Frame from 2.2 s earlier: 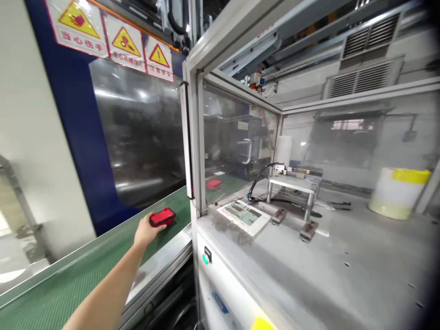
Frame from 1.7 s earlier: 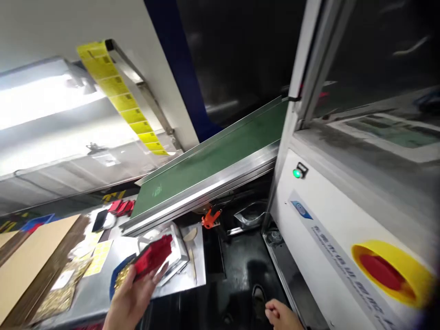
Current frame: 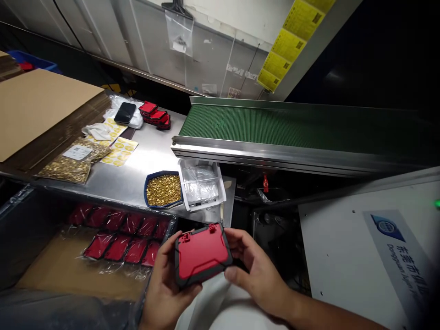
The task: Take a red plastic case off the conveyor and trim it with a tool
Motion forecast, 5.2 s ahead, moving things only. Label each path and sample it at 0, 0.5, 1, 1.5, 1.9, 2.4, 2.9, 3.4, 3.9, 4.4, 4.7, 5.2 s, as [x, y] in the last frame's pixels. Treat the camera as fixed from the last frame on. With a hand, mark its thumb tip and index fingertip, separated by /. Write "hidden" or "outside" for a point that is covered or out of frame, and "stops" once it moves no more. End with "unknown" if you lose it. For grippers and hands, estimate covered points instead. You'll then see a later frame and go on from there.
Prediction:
red and black plastic case: [202, 254] [225, 292] [227, 264] [232, 298] [221, 288] [201, 284] [175, 297] [159, 318] outside outside outside outside
small metal nail clipper: hidden hidden hidden hidden hidden hidden hidden hidden [216, 234] [241, 257] [241, 305] [223, 308]
left hand: [205, 282]/[181, 235] [199, 269]/[222, 234] [225, 303]/[218, 227] outside/[221, 245] outside/[211, 247] unknown
right hand: [228, 282]/[225, 234] [236, 267]/[223, 254] [239, 290]/[227, 235] [249, 243]/[231, 253] [236, 267]/[221, 250] [199, 274]/[193, 257] [211, 214]/[212, 209] [206, 221]/[207, 219] [213, 231]/[215, 234] [235, 272]/[232, 235] [249, 321]/[232, 265] outside/[224, 300]

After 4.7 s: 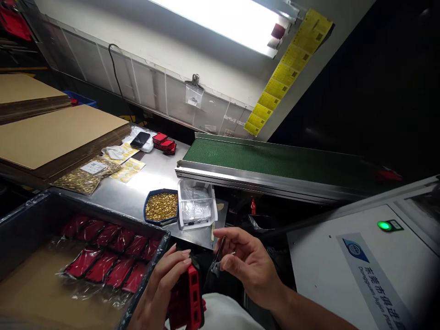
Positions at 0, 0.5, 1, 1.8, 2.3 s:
red and black plastic case: [188, 298] [182, 303] [181, 299] [183, 291] [180, 291]
small metal nail clipper: [219, 256] [208, 259] [207, 259] [207, 252] [203, 255]
left hand: [190, 302]/[189, 263] [186, 307]/[184, 267] [187, 306]/[183, 264] [180, 300]/[186, 258] [180, 299]/[188, 256]
right hand: [222, 261]/[215, 236] [204, 280]/[209, 255] [204, 275]/[207, 254] [204, 282]/[204, 251] [206, 273]/[206, 250]

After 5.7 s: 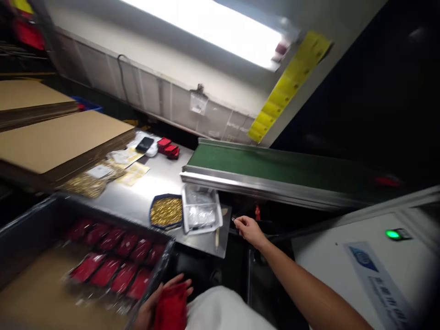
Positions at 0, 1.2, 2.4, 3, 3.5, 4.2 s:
red and black plastic case: hidden [176, 317] [183, 329] [192, 289] [195, 299] [189, 286]
small metal nail clipper: [234, 221] [168, 292] [183, 280] [205, 249] [198, 260] [207, 238]
right hand: [234, 220]/[236, 224] [169, 302]/[162, 295] [189, 291]/[178, 282] [208, 241]/[204, 258] [201, 252]/[199, 267] [211, 232]/[204, 248]

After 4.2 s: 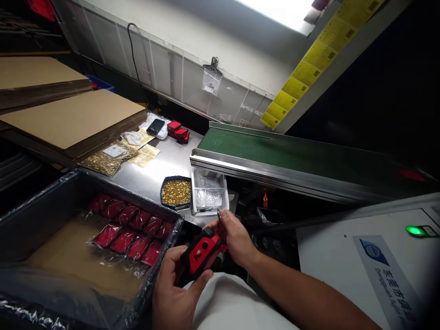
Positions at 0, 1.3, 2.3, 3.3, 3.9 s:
red and black plastic case: [201, 255] [217, 246] [215, 256] [204, 271] [164, 324]
small metal nail clipper: [219, 215] [236, 212] [237, 223] [225, 233] hidden
left hand: [205, 268]/[188, 252] [211, 261]/[206, 258] [225, 280]/[210, 231] [211, 277]/[192, 238] [139, 317]/[153, 289]
right hand: [223, 210]/[216, 225] [242, 210]/[228, 222] [240, 221]/[230, 216] [222, 226]/[222, 234] [210, 221]/[206, 220]

